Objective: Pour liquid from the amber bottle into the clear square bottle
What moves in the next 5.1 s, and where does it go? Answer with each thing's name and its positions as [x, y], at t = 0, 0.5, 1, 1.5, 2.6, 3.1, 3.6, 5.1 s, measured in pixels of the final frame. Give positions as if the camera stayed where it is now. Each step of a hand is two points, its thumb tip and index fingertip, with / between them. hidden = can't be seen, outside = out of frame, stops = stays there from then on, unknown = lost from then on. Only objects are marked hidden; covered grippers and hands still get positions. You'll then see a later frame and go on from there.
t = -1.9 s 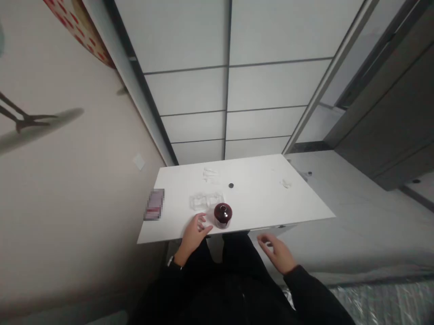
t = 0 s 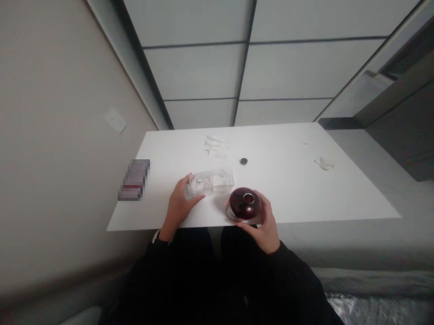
amber bottle: [244, 205] [245, 207] [255, 210] [251, 205] [245, 198] stops
clear square bottle: [197, 184] [204, 203] [218, 206] stops
left hand: [202, 196]/[191, 177] [206, 215]/[196, 194] [216, 219]/[208, 192] [219, 216]/[210, 191] stops
right hand: [236, 222]/[252, 194] [227, 224]/[252, 193] [236, 219]/[263, 202] [249, 215]/[257, 191] [249, 207]/[245, 185] [250, 205]/[244, 185] [251, 204]/[242, 184] [253, 201]/[242, 184]

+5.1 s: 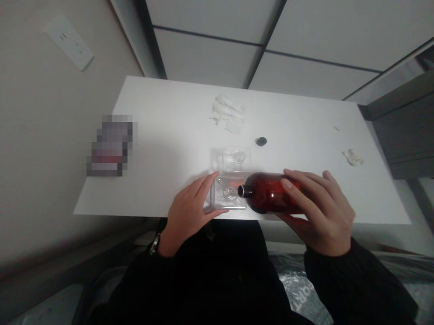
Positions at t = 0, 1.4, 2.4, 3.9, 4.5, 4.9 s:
amber bottle: [275, 193] [278, 194] [278, 193] [286, 191] [290, 190] [292, 190]
left hand: [229, 210]/[218, 173] [229, 210]/[218, 173] [228, 209]/[218, 173] [227, 209]/[218, 173] [222, 210]/[214, 167] [222, 212]/[212, 164]
right hand: [277, 197]/[280, 179] [278, 197]/[284, 181] [283, 196]/[283, 181] [289, 195]/[289, 179] [293, 193]/[292, 180] [294, 194]/[294, 179]

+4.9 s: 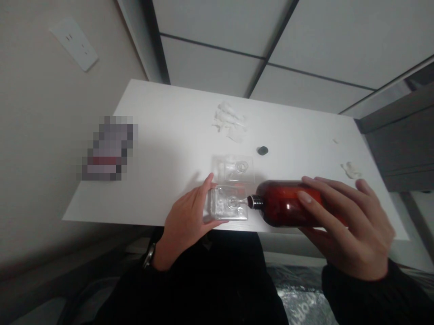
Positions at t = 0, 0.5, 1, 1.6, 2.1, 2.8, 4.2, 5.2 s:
amber bottle: [297, 204] [300, 203] [302, 204] [303, 203] [298, 201] [304, 192] [296, 189] [290, 188]
clear square bottle: [229, 203] [229, 203] [229, 202] [230, 203] [229, 202] [207, 200] [218, 179] [218, 195]
clear square bottle: [234, 169] [234, 169] [234, 169] [234, 169] [234, 169] [234, 169] [240, 182] [244, 196]
left hand: [221, 222]/[214, 173] [221, 221]/[212, 171] [222, 221]/[213, 171] [223, 220]/[214, 172] [222, 220]/[215, 173] [204, 215]/[193, 179] [226, 196]/[229, 142] [230, 212]/[223, 150]
right hand: [298, 207]/[302, 195] [299, 206]/[304, 194] [306, 205]/[307, 196] [305, 205]/[305, 196] [299, 207]/[303, 194] [277, 200]/[320, 180] [278, 198]/[305, 178] [271, 199]/[294, 174]

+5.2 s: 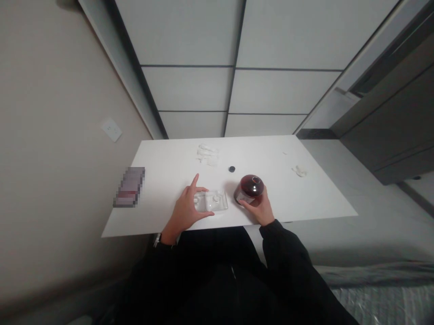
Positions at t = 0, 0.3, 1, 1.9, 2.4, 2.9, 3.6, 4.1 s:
right hand: [238, 200]/[251, 181] [234, 202]/[246, 181] [236, 204]/[249, 180] [235, 204]/[248, 182] [235, 204]/[249, 182] [235, 204]/[250, 183] [248, 201]/[249, 182] [250, 195]/[239, 180]

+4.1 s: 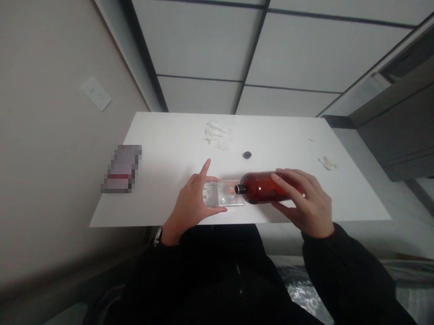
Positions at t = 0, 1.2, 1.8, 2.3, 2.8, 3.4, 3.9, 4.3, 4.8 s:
amber bottle: [267, 188] [271, 184] [273, 183] [276, 181] [279, 180] [282, 180] [284, 178] [285, 178] [287, 177]
right hand: [274, 191]/[272, 172] [278, 187]/[272, 172] [280, 185]/[273, 169] [283, 183]/[276, 167] [284, 182]/[279, 168] [289, 182]/[284, 169] [291, 181]/[285, 167] [293, 181]/[286, 169] [295, 179]/[287, 167]

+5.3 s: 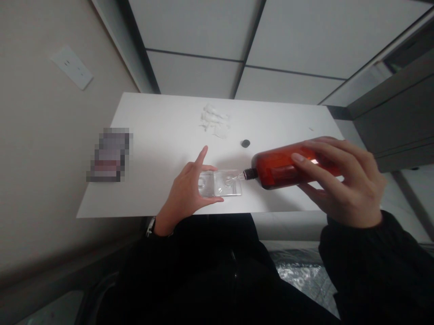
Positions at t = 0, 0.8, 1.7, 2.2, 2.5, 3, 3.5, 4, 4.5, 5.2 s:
amber bottle: [292, 164] [296, 163] [286, 162] [276, 163] [274, 163] [273, 162] [268, 163] [262, 163] [259, 164] [264, 172]
right hand: [301, 169]/[294, 155] [303, 165]/[298, 155] [294, 164]/[282, 153] [286, 166]/[270, 155] [287, 166]/[267, 156] [286, 165]/[264, 155] [284, 164]/[256, 157] [286, 167]/[243, 165] [265, 176]/[235, 167] [251, 189]/[267, 162]

